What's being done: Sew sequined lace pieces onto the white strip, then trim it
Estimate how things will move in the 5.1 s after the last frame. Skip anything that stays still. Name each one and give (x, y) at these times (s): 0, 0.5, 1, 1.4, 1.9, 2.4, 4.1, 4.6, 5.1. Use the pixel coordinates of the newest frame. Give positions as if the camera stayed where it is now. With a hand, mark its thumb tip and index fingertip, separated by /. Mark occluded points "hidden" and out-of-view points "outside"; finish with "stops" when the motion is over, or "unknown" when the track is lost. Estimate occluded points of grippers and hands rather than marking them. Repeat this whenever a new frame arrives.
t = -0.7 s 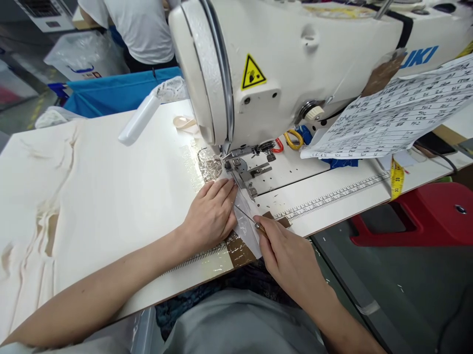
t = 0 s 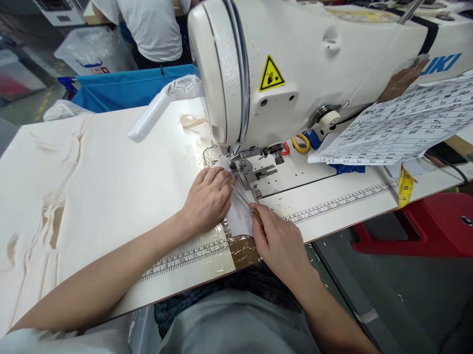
wooden-handled awl: (251, 208) (254, 216) (280, 221) (281, 220) (282, 221) (259, 217) (268, 215) (256, 215) (243, 214)
sheer pale fabric piece: (239, 208) (241, 206) (245, 202) (242, 193) (221, 170) (212, 158) hidden (202, 136) (202, 136)
left hand: (229, 191)/(236, 179) (240, 203)/(242, 188) (239, 207)/(243, 189) (240, 209)/(243, 189) (240, 208)/(243, 189) (236, 197)/(237, 181) unknown
right hand: (257, 218)/(249, 208) (258, 223)/(249, 214) (280, 229)/(272, 218) (281, 228)/(272, 217) (280, 229)/(273, 215) (254, 218)/(244, 208) (258, 217)/(252, 208) unknown

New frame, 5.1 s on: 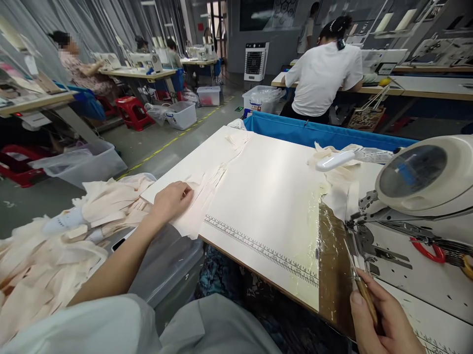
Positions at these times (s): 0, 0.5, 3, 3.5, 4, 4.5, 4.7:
wooden-handled awl: (368, 272) (356, 260) hidden hidden outside outside outside
sheer pale fabric piece: (207, 182) (208, 188) (348, 323) (355, 320) (363, 304) stops
left hand: (191, 193)/(190, 198) (205, 183)/(205, 187) (354, 266)/(351, 236) (354, 263)/(352, 250) stops

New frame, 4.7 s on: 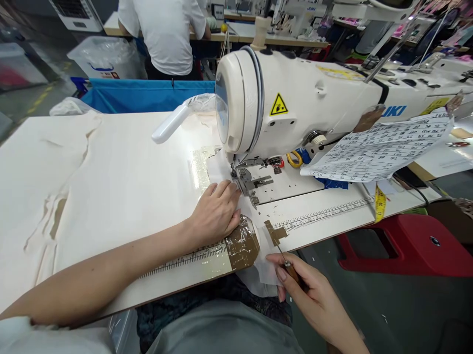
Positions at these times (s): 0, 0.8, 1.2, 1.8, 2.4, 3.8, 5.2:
wooden-handled awl: (287, 265) (272, 263) (270, 264) (261, 243) (274, 246) (249, 196) (275, 274)
sheer pale fabric piece: (259, 228) (248, 233) (244, 226) (242, 218) (243, 212) (238, 197) (260, 242)
left hand: (241, 208)/(239, 194) (233, 202)/(235, 188) (232, 198)/(236, 182) (237, 206)/(239, 190) (230, 190)/(233, 188) (232, 181)/(231, 181) (228, 205)/(239, 190)
right hand: (279, 267)/(265, 260) (263, 264)/(252, 259) (263, 269)/(252, 259) (256, 246)/(245, 243) (259, 251)/(245, 235) (251, 204)/(244, 199) (275, 279)/(264, 271)

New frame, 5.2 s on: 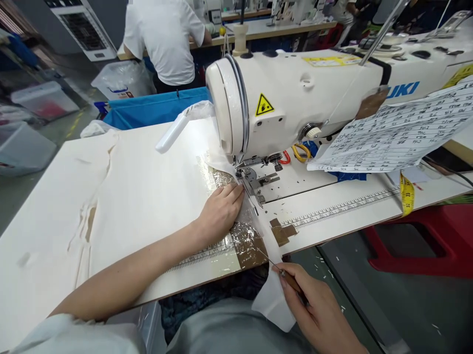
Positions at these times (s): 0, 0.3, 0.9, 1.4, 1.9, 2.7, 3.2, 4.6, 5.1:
wooden-handled awl: (284, 273) (283, 264) (283, 257) (279, 237) (269, 220) (260, 208) (240, 231) (255, 199) (254, 198)
sheer pale fabric piece: (268, 241) (268, 240) (264, 249) (260, 243) (254, 236) (246, 224) (233, 239) (241, 211) (241, 212)
left hand: (234, 205)/(245, 190) (233, 200)/(244, 189) (231, 196)/(244, 187) (233, 192)/(245, 192) (235, 194)/(245, 193) (234, 193)/(241, 186) (239, 191)/(238, 192) (239, 180)/(237, 185) (238, 180)/(237, 184)
right hand: (284, 278)/(272, 270) (283, 271)/(273, 266) (273, 263)/(264, 259) (273, 243)/(265, 238) (266, 226)/(258, 223) (258, 214)/(250, 209) (238, 236)/(223, 223) (260, 205)/(254, 198) (258, 203)/(253, 197)

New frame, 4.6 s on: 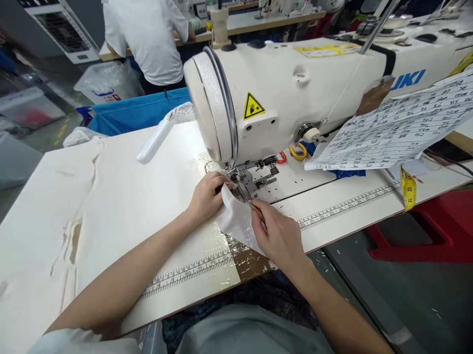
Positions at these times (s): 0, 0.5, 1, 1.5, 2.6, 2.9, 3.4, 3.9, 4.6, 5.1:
wooden-handled awl: (251, 205) (251, 204) (250, 204) (249, 203) (270, 247) (269, 241) (264, 235) (257, 225) (251, 223) (282, 231)
sheer pale fabric piece: (238, 218) (237, 219) (236, 217) (236, 217) (253, 243) (254, 243) (253, 236) (246, 224) (242, 221) (246, 215)
left hand: (234, 185)/(232, 190) (233, 185)/(232, 188) (232, 185)/(231, 187) (231, 186)/(235, 190) (234, 211)/(241, 192) (236, 210)/(240, 190) (241, 220)/(244, 199) (238, 213)/(241, 194) (241, 214)/(244, 200) (242, 215)/(245, 199)
right hand: (257, 211)/(251, 204) (255, 209)/(249, 202) (254, 210)/(249, 201) (251, 208)/(248, 199) (281, 256)/(269, 249) (278, 248)/(268, 241) (274, 243)/(265, 237) (266, 232)/(257, 227) (259, 231)/(251, 228) (282, 239)/(275, 234)

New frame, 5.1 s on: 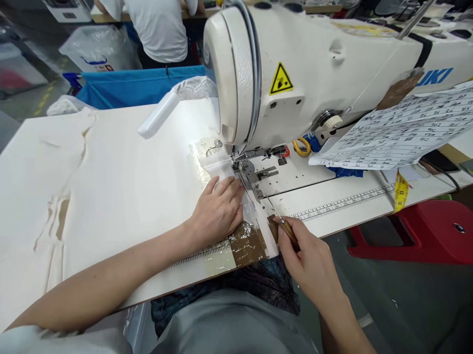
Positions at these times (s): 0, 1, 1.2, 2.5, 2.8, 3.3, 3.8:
wooden-handled awl: (282, 221) (286, 220) (279, 217) (244, 194) (247, 210) (240, 215) (233, 220)
sheer pale fabric piece: (248, 204) (225, 169) (219, 164) (215, 152) (212, 147) stops
sheer pale fabric piece: (49, 208) (49, 208) (49, 208) (49, 208) (49, 208) (47, 250) (54, 247)
left hand: (242, 204)/(246, 189) (242, 206)/(244, 189) (240, 200)/(242, 183) (232, 189)/(237, 178) (225, 189)/(231, 179) (28, 266)/(33, 258) (16, 258)/(40, 249)
right hand: (281, 229)/(274, 224) (284, 228)/(277, 220) (280, 225)/(277, 205) (243, 207)/(238, 194) (244, 227)/(237, 213) unknown

